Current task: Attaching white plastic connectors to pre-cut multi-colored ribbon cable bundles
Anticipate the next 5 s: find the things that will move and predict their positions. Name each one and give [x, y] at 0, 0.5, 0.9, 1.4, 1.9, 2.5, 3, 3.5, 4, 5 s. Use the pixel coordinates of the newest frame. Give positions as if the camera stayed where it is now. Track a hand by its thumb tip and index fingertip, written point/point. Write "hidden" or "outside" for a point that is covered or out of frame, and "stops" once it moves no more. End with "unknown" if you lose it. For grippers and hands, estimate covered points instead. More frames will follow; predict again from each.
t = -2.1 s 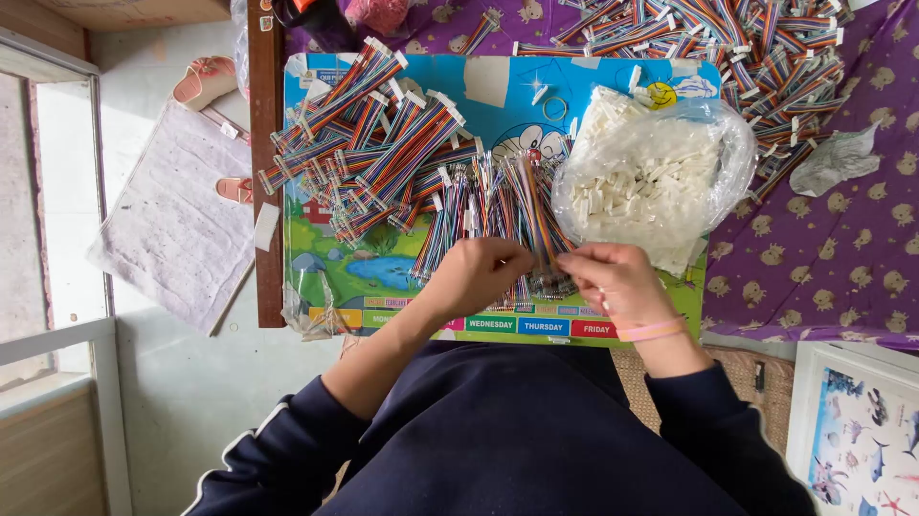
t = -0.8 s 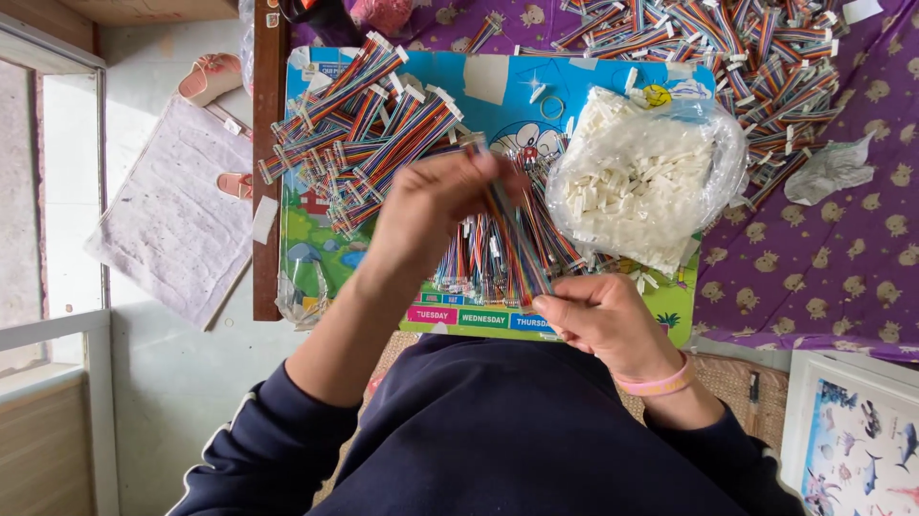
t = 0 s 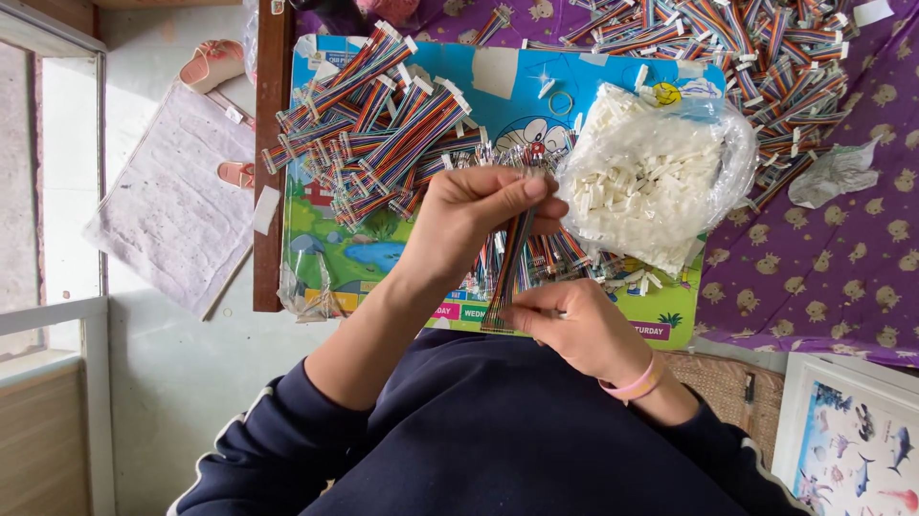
multi-colored ribbon cable: [513, 251] [501, 288] [498, 282] [492, 286] [489, 288] [483, 299] [481, 270] [486, 283] [467, 288] [457, 285]
handful of white plastic connectors: [605, 286] [598, 280] [592, 285] [593, 291] [589, 295] [582, 277] [577, 264] [577, 280] [578, 292] [595, 279]
white plastic connector: hidden hidden hidden hidden hidden hidden hidden [546, 242] [544, 261] [554, 274]
left hand: [543, 184]/[553, 200] [564, 254]/[560, 266] [549, 248]/[548, 260] [547, 254]/[542, 266] [542, 255]/[540, 267] [544, 266]/[544, 275] [523, 236]/[526, 253] [532, 269]/[531, 281] [526, 274]/[527, 283] [533, 286]/[530, 296]
right hand: [505, 314]/[503, 321] [555, 214]/[552, 225] [556, 215]/[547, 239] [558, 216]/[561, 255] [560, 220]/[559, 260] [549, 227]/[540, 258] [575, 242]/[543, 217] [560, 238]/[541, 235] [551, 261]/[535, 251] [565, 275]/[550, 256]

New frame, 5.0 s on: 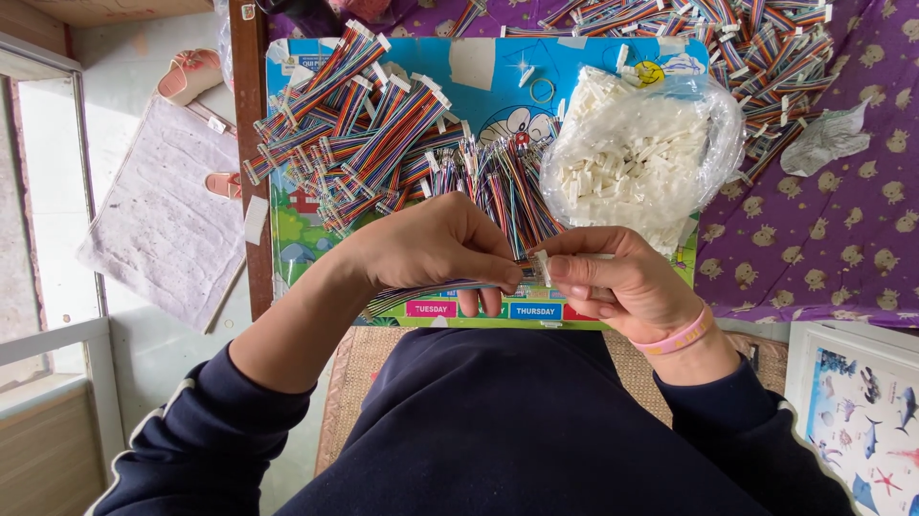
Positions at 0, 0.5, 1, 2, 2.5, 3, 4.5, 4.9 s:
white plastic connector: [543, 267] [540, 268] [534, 272] [532, 272] [532, 273] [525, 274] [534, 260] [538, 247]
left hand: [520, 282]/[519, 292] [521, 280]/[524, 288] [514, 286]/[520, 294] [510, 284]/[517, 294] [508, 278]/[517, 289] [511, 285]/[514, 302] [506, 271]/[509, 293] [515, 252]/[504, 273]
right hand: [554, 267]/[538, 249] [550, 271]/[536, 252] [541, 278]/[529, 257] [540, 278]/[528, 257] [540, 278]/[533, 264] [526, 279]/[528, 267] [537, 270]/[537, 259] [539, 262]/[538, 252]

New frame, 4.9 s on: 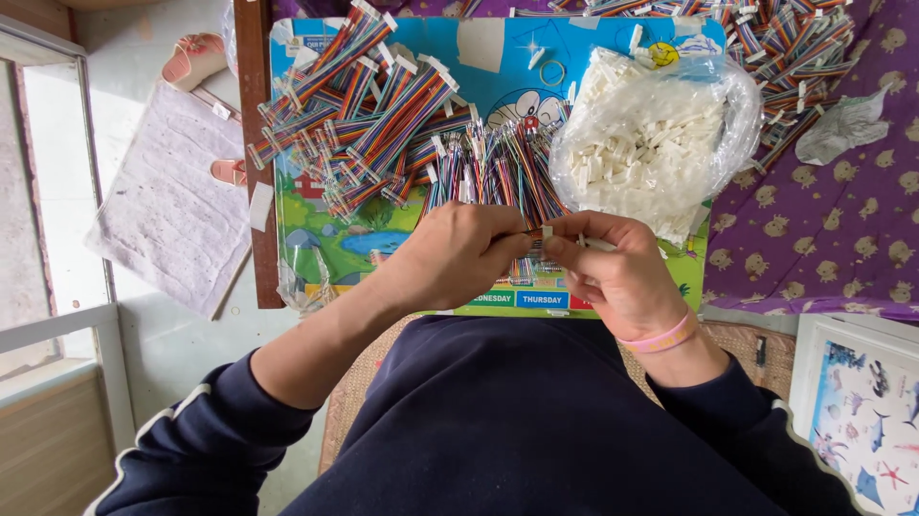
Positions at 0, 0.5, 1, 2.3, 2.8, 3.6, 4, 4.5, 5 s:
multi-colored ribbon cable: hidden hidden hidden [504, 266] [504, 263] [482, 268] [484, 275] [475, 275] [451, 271]
handful of white plastic connectors: [589, 244] hidden hidden hidden hidden [579, 247] [591, 263] [596, 266] [601, 269]
left hand: [524, 236]/[512, 258] [523, 234]/[509, 249] [493, 201]/[488, 211] [551, 227]/[544, 242] [563, 228]/[557, 241] [533, 247]/[534, 258] [534, 252]/[541, 258] [535, 265]/[541, 268] [524, 267]/[525, 272]
right hand: [547, 248]/[547, 238] [538, 237]/[537, 229] [527, 273]/[528, 277] [556, 190]/[547, 216] [548, 187]/[543, 201] [563, 214]/[538, 202] [552, 228]/[530, 216] [544, 234]/[530, 231] [559, 254]/[540, 230]

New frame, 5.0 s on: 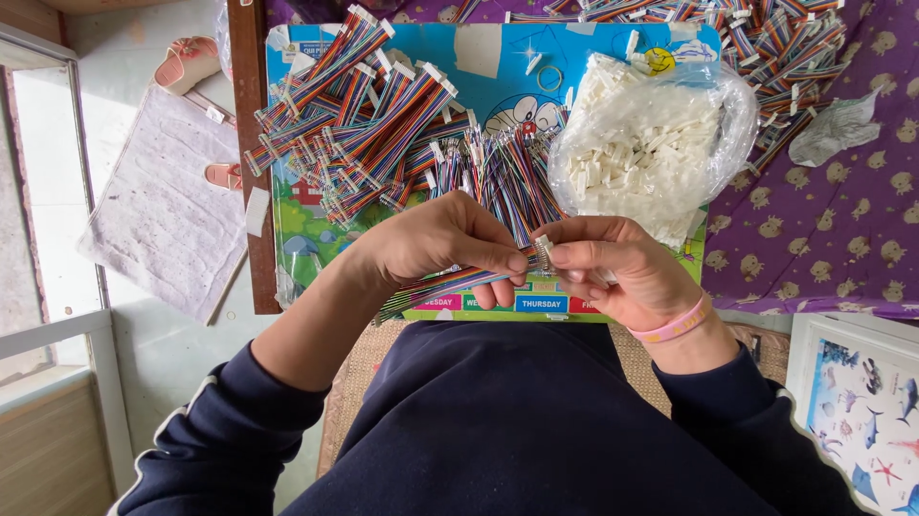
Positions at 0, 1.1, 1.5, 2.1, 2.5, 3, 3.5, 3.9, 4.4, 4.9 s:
multi-colored ribbon cable: [457, 281] [453, 284] [451, 280] [466, 269] [467, 263] [391, 136] stops
multi-colored ribbon cable: hidden hidden hidden hidden hidden hidden [524, 199] [532, 169] [539, 160] [509, 200]
handful of white plastic connectors: [603, 275] [598, 247] [592, 251] [593, 241] [600, 253] [609, 268] [617, 283] [600, 283] [595, 266] [588, 278]
white plastic connector: [546, 252] [545, 256] [540, 253] [549, 239] [545, 233] [411, 76] stops
left hand: [527, 275]/[528, 279] [528, 267]/[524, 280] [519, 262]/[519, 288] [535, 247]/[526, 280] [520, 241]/[505, 265] [482, 162]/[478, 129] [543, 211]/[556, 209] [547, 223]/[523, 247] [557, 231]/[561, 251] [491, 115]/[509, 122]
right hand: [561, 260]/[542, 236] [546, 264]/[540, 247] [540, 258]/[534, 249] [546, 250]/[545, 236] [542, 242]/[538, 228] [547, 233]/[566, 231] [581, 246]/[581, 255] [577, 234]/[564, 269] [545, 269]/[551, 274] [540, 287]/[546, 298]

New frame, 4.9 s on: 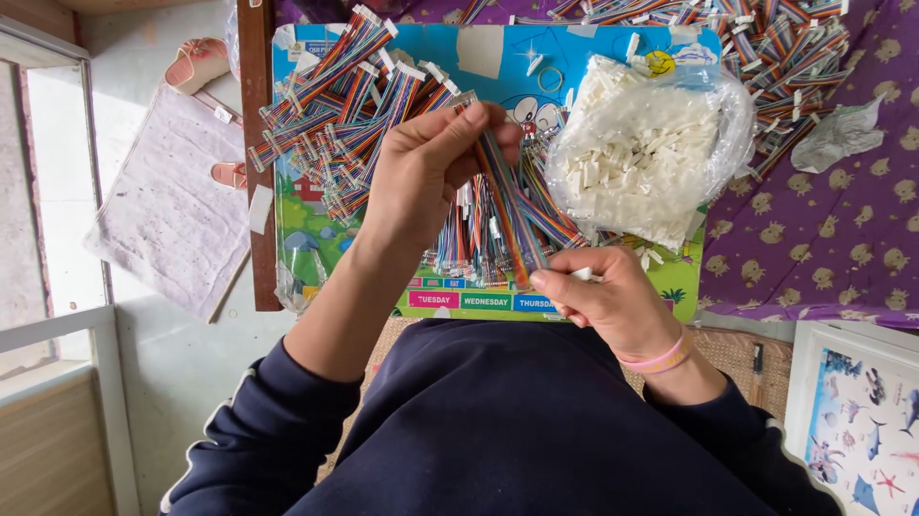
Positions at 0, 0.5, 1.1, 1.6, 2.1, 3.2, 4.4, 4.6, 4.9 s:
multi-colored ribbon cable: [504, 193] [515, 276] [519, 273] [513, 274] [497, 266] [483, 276] [455, 277] stops
handful of white plastic connectors: [582, 274] [623, 209] [612, 251] [605, 255] hidden [608, 233] hidden hidden hidden
left hand: [485, 107]/[505, 116] [574, 231]/[572, 247] [576, 229]/[575, 245] [567, 227]/[566, 244] [559, 225]/[557, 235] [544, 250]/[550, 256] [534, 282]/[536, 288] stops
right hand: [534, 282]/[539, 293] [566, 192]/[560, 203] [579, 188]/[569, 204] [573, 188]/[579, 232] [579, 187]/[570, 216] [563, 228]/[560, 227] [571, 268]/[554, 244] stops

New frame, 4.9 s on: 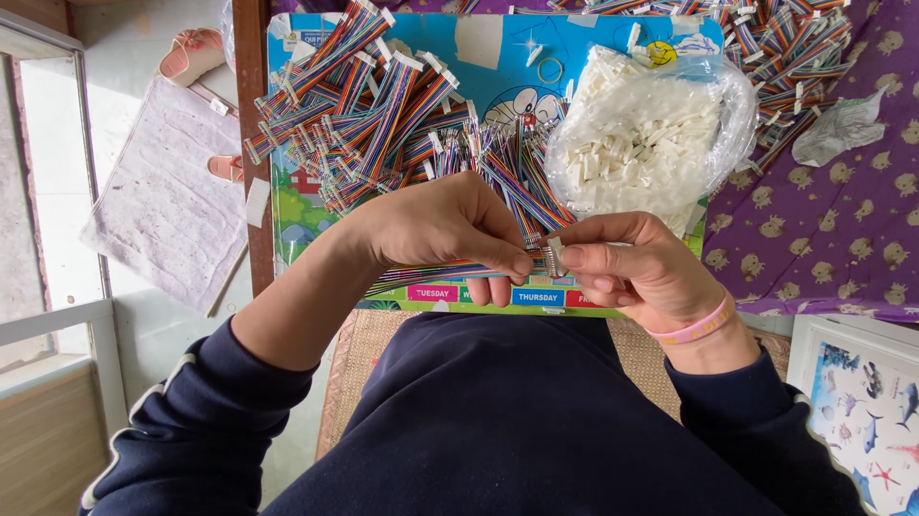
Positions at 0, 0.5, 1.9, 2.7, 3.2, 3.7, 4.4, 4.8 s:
multi-colored ribbon cable: [452, 271] [453, 269] [463, 287] [456, 270] [466, 251] [376, 120] stops
multi-colored ribbon cable: hidden hidden hidden hidden hidden hidden [526, 192] [517, 152]
handful of white plastic connectors: hidden hidden [611, 252] [593, 257] [594, 237] hidden hidden [585, 267]
white plastic connector: [556, 255] [553, 257] [553, 247] [541, 249] [551, 221] [411, 64] stops
left hand: [531, 278]/[534, 282] [532, 272]/[535, 279] [532, 270]/[528, 281] [526, 261]/[524, 281] [535, 226]/[515, 247] [468, 157]/[461, 115] [502, 230]/[507, 234] [532, 190]/[521, 203]
right hand: [571, 260]/[553, 239] [567, 265]/[554, 243] [559, 255]/[553, 244] [540, 256]/[539, 244] [553, 231]/[552, 224] [576, 227]/[583, 222] [561, 231]/[563, 230] [553, 226]/[542, 246]

